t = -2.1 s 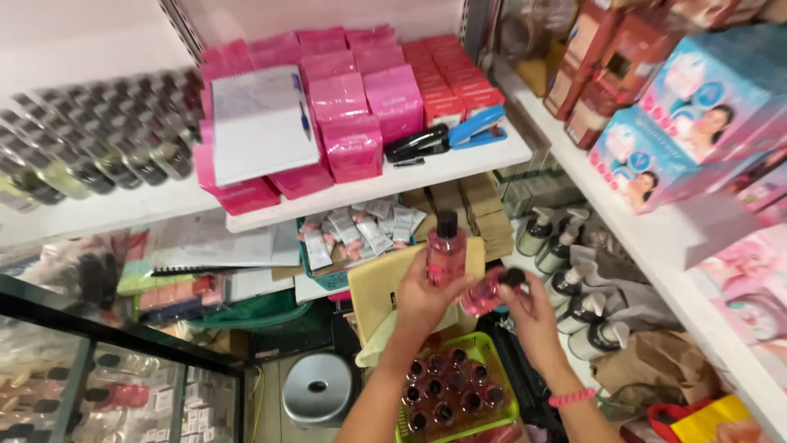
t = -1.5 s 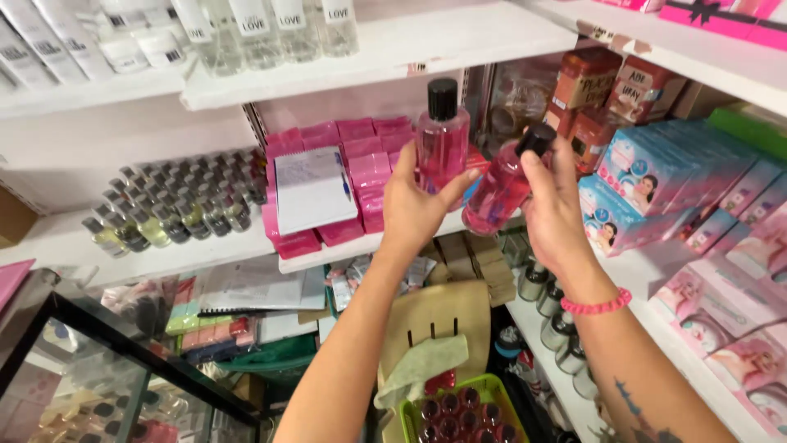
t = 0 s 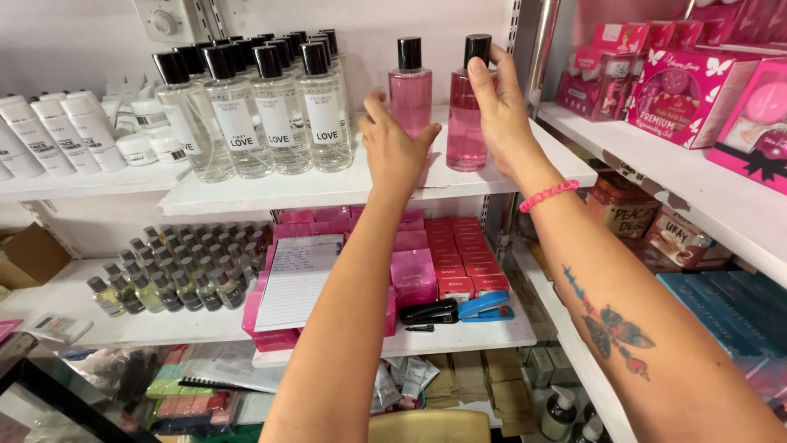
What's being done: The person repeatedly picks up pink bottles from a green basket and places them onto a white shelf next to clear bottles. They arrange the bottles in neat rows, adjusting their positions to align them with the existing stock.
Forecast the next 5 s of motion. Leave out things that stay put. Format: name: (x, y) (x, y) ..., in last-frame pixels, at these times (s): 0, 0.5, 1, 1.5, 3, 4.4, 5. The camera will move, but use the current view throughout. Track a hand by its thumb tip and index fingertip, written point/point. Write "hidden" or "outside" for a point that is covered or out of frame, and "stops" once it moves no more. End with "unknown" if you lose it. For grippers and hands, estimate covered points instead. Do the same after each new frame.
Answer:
pink bottle with black cap: (409, 96) (402, 92) (409, 95) (413, 86) (413, 81) (419, 82) (422, 81)
pink bottle with black cap: (470, 111) (464, 107) (458, 110) (454, 93) (441, 78) (452, 79) (452, 69)
left hand: (438, 130)/(377, 94) (422, 131)/(378, 93) (424, 135)/(385, 95) (419, 125)/(402, 91) (423, 123)/(402, 86) (428, 126)/(423, 101) (423, 132)/(422, 118)
right hand: (476, 68)/(476, 53) (457, 148)/(501, 64) (451, 150)/(491, 84) (443, 134)/(476, 103) (440, 118)/(432, 77) (455, 120)/(447, 99) (438, 106)/(419, 81)

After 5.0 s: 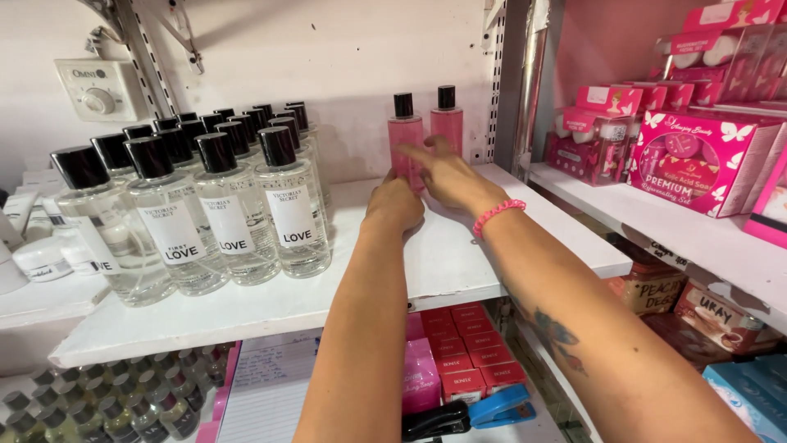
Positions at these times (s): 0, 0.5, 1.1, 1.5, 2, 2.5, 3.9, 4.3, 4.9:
left hand: (410, 199)/(407, 182) (410, 202)/(396, 154) (433, 190)/(412, 149) (424, 186)/(407, 155) (429, 175)/(398, 147) (427, 174)/(395, 141) outside outside outside
right hand: (428, 170)/(402, 142) (440, 183)/(399, 152) (448, 176)/(429, 147) (443, 177)/(431, 147) (441, 176)/(428, 150) (442, 181)/(433, 150) outside outside outside

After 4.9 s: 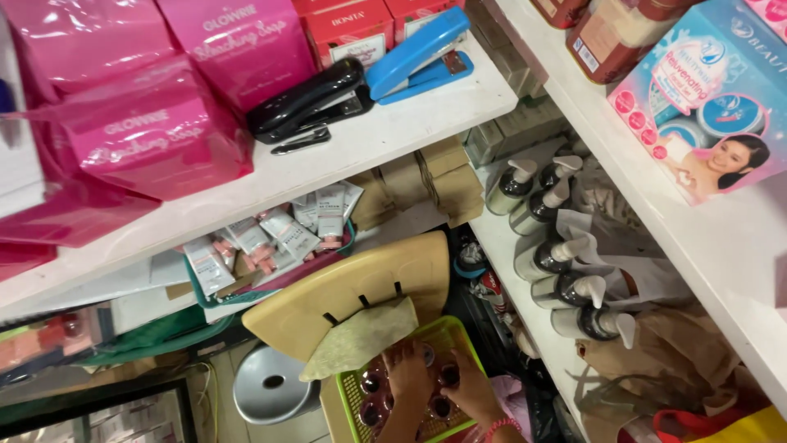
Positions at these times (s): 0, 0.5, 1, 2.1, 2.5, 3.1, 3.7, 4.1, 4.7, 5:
pink bottle with black cap: hidden (437, 366) (417, 378) hidden hidden hidden hidden hidden hidden hidden
pink bottle with black cap: (449, 377) (464, 374) (504, 359) hidden hidden hidden hidden hidden hidden hidden
left hand: (433, 368)/(418, 339) (450, 375)/(431, 336) (398, 339)/(385, 300) unknown
right hand: (443, 390)/(453, 348) (455, 379)/(463, 352) (564, 324)/(510, 318) unknown

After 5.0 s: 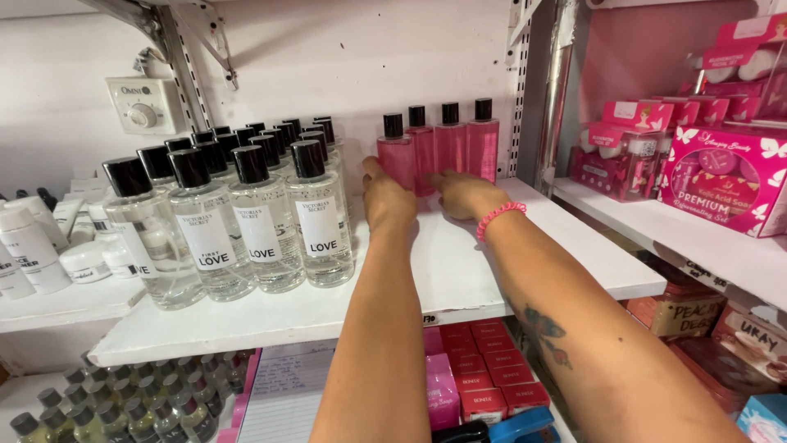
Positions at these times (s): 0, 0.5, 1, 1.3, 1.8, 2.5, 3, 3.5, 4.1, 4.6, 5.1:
pink bottle with black cap: (395, 158) (431, 161) (483, 154) (499, 149) (505, 140) (503, 157) stops
left hand: (407, 194)/(374, 163) (423, 194)/(409, 155) (446, 202)/(450, 165) (459, 205)/(468, 166) (492, 195)/(488, 156) (482, 243)/(454, 203) outside outside outside outside outside
right hand: (444, 202)/(426, 176) (431, 193)/(439, 169) (473, 180)/(487, 160) (492, 172)/(507, 143) (496, 165)/(512, 139) (542, 253)/(562, 198) outside outside outside outside outside

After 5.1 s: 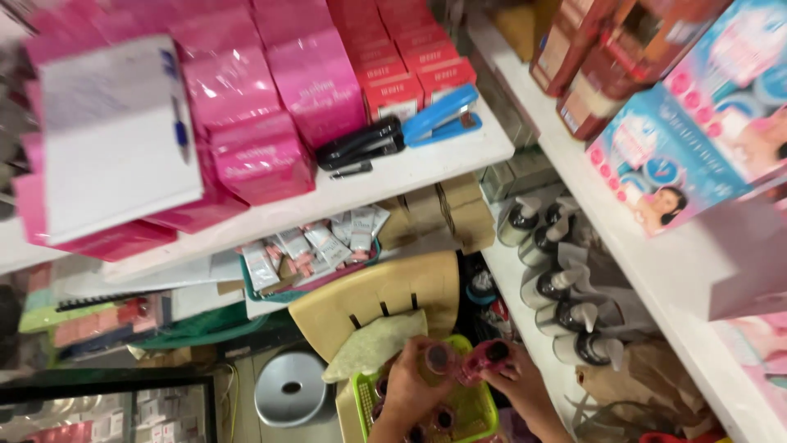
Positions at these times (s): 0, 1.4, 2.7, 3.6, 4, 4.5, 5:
pink bottle with black cap: (435, 363) hidden hidden outside outside hidden outside
pink bottle with black cap: (484, 362) hidden hidden outside outside outside outside

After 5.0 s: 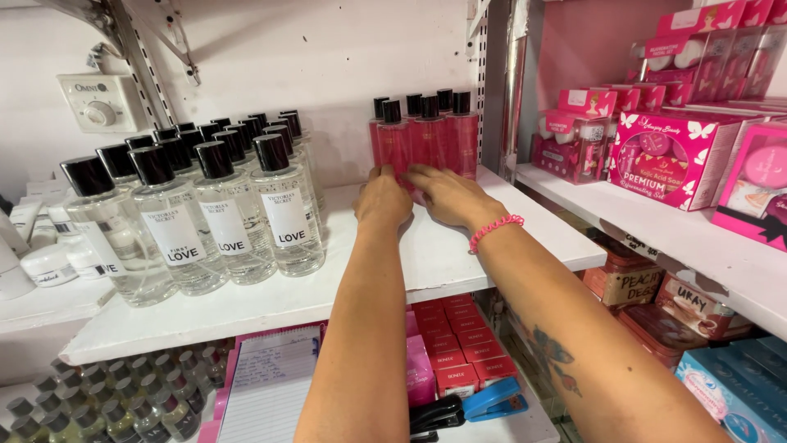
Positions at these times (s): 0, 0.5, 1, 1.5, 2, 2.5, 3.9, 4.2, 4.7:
pink bottle with black cap: (393, 145) (375, 169) stops
pink bottle with black cap: (429, 141) (430, 160) stops
pink bottle with black cap: hidden hidden hidden outside outside outside (407, 242) (404, 231) (404, 214)
pink bottle with black cap: hidden hidden outside outside outside outside (488, 228) (473, 221) (487, 216)
left hand: (403, 191)/(389, 170) (409, 169)/(397, 141) outside outside outside outside (411, 219)/(374, 183) (406, 212)/(373, 182) (431, 263)/(362, 201)
right hand: (425, 197)/(404, 174) (428, 188)/(423, 162) outside outside outside outside (497, 234)/(498, 179) (470, 216)/(476, 160) (469, 241)/(512, 165)

